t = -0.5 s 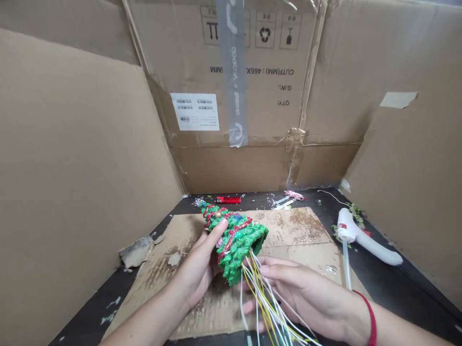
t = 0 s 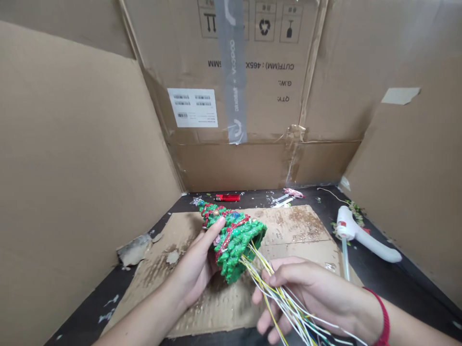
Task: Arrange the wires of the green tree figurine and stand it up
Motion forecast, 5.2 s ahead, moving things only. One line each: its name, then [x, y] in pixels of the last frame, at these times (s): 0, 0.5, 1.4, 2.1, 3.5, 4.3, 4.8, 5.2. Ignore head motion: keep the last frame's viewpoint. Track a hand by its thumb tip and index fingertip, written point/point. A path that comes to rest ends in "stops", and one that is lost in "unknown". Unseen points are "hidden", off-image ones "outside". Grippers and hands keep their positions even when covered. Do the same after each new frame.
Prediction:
green Christmas tree figurine with wires: [232, 238] [231, 238] [219, 233] [206, 223] [228, 239] [217, 231] [218, 229] [216, 227]
left hand: [228, 220]/[231, 219] [225, 221]/[230, 220] [209, 211]/[214, 210] [197, 202]/[205, 202] [210, 219]/[226, 220] [218, 221]/[208, 210] [232, 231]/[209, 214] [231, 231]/[206, 213]
right hand: [269, 281]/[259, 293] [271, 311]/[271, 321] [294, 244]/[289, 243] [295, 258]/[290, 260] [260, 290]/[249, 303] [261, 287]/[273, 306] stops

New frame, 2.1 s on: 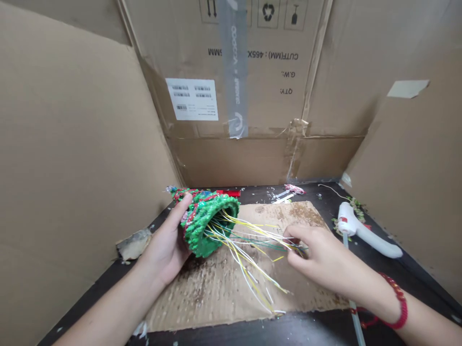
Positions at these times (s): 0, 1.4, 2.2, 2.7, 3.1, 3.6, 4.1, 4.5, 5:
green Christmas tree figurine with wires: [205, 217] [228, 233] [216, 226] [217, 224] [215, 221] [213, 221] [209, 220] [214, 224] [232, 242]
left hand: [196, 196]/[204, 197] [209, 213]/[226, 216] [217, 216]/[207, 205] [231, 226]/[208, 208] [231, 225]/[205, 207] [215, 214]/[202, 201] [208, 208]/[206, 202] [214, 216]/[209, 202] [227, 224]/[226, 215]
right hand: [295, 253]/[290, 255] [260, 285]/[248, 298] [260, 282]/[273, 301] [262, 281]/[272, 303] [263, 281]/[273, 302] [265, 278]/[276, 300] [262, 273]/[278, 295] [261, 287]/[267, 317] [255, 297]/[245, 275]

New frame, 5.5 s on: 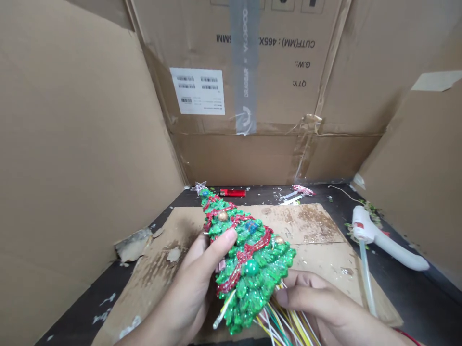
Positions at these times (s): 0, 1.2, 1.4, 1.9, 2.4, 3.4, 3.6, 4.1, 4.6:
green Christmas tree figurine with wires: [244, 257] [201, 212] [198, 211] [197, 211] [197, 211] [229, 233] [237, 244] [224, 235] [225, 235]
left hand: [237, 229]/[233, 219] [201, 199]/[203, 195] [197, 195]/[202, 194] [194, 195]/[201, 193] [197, 197]/[199, 193] [222, 216]/[226, 204] [228, 219]/[232, 207] [217, 219]/[222, 204] [219, 217]/[219, 203]
right hand: [278, 307]/[270, 312] [288, 339]/[288, 340] [289, 317]/[282, 311] [288, 299]/[302, 300] [274, 293]/[286, 293] [271, 301]/[256, 283] [273, 325]/[245, 332] [268, 283]/[267, 321] [271, 298]/[274, 331]

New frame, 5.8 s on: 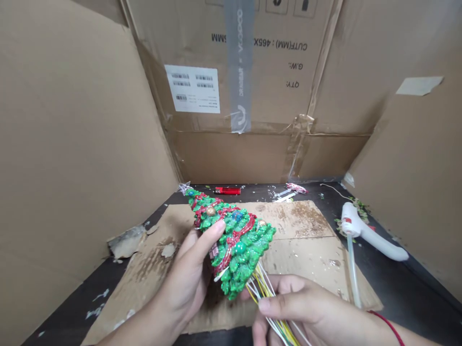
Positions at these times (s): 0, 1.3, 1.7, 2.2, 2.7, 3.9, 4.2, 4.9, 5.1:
green Christmas tree figurine with wires: [232, 239] [237, 245] [237, 245] [230, 235] [225, 232] [236, 250] [236, 251] [242, 264] [244, 267]
left hand: [226, 220]/[224, 211] [229, 223]/[229, 213] [228, 223]/[227, 212] [224, 218]/[222, 210] [221, 216]/[223, 206] [236, 232]/[237, 218] [237, 234]/[237, 218] [246, 241]/[232, 219] [248, 247]/[233, 222]
right hand: [260, 296]/[242, 311] [258, 284]/[264, 312] [264, 279]/[265, 308] [264, 284]/[268, 311] [265, 292]/[269, 324] [289, 279]/[262, 249] [290, 278]/[261, 250] [283, 273]/[273, 270] [282, 276]/[278, 277]

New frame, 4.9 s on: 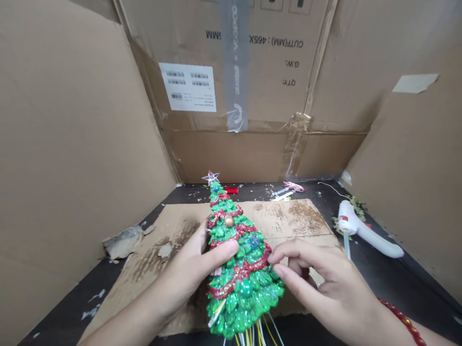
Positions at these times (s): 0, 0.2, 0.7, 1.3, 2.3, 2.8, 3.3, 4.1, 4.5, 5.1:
left hand: [241, 241]/[229, 218] [243, 246]/[229, 221] [244, 252]/[228, 222] [243, 252]/[228, 221] [243, 249]/[232, 221] [242, 251]/[232, 222] [243, 252]/[229, 220] [243, 254]/[230, 221] [239, 258]/[228, 214] [234, 245]/[226, 215]
right hand: [278, 272]/[268, 269] [278, 275]/[273, 276] [283, 272]/[279, 280] [279, 278]/[277, 285] [280, 279]/[271, 277] [283, 279]/[271, 279] [283, 281]/[271, 281] [287, 279]/[281, 281] [283, 258]/[280, 270] [277, 269]/[273, 271]

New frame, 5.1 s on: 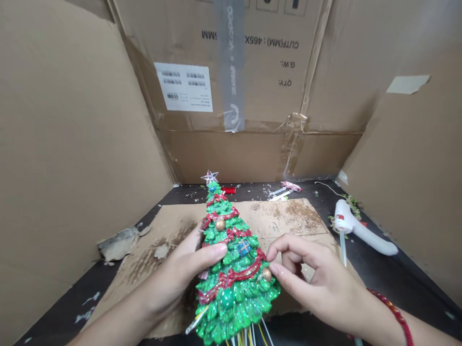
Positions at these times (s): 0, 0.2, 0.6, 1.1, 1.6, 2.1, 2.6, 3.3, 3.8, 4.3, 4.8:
green Christmas tree figurine with wires: [231, 263] [231, 268] [234, 271] [237, 268] [237, 269] [236, 269] [237, 267] [237, 267] [238, 269] [237, 268] [239, 272]
left hand: [230, 245]/[223, 216] [232, 252]/[224, 216] [235, 254]/[226, 220] [237, 252]/[226, 219] [238, 252]/[229, 218] [239, 253]/[228, 218] [236, 250]/[224, 214] [236, 250]/[225, 217] [236, 254]/[225, 215] [237, 250]/[227, 218] [240, 255]/[229, 221]
right hand: [273, 269]/[269, 271] [273, 271]/[271, 273] [274, 269]/[267, 264] [275, 265]/[269, 262] [284, 297]/[262, 281] [286, 294]/[265, 287] [291, 286]/[272, 280] [292, 287]/[274, 281] [293, 290]/[278, 290] [289, 284]/[271, 279] [283, 289]/[277, 294]

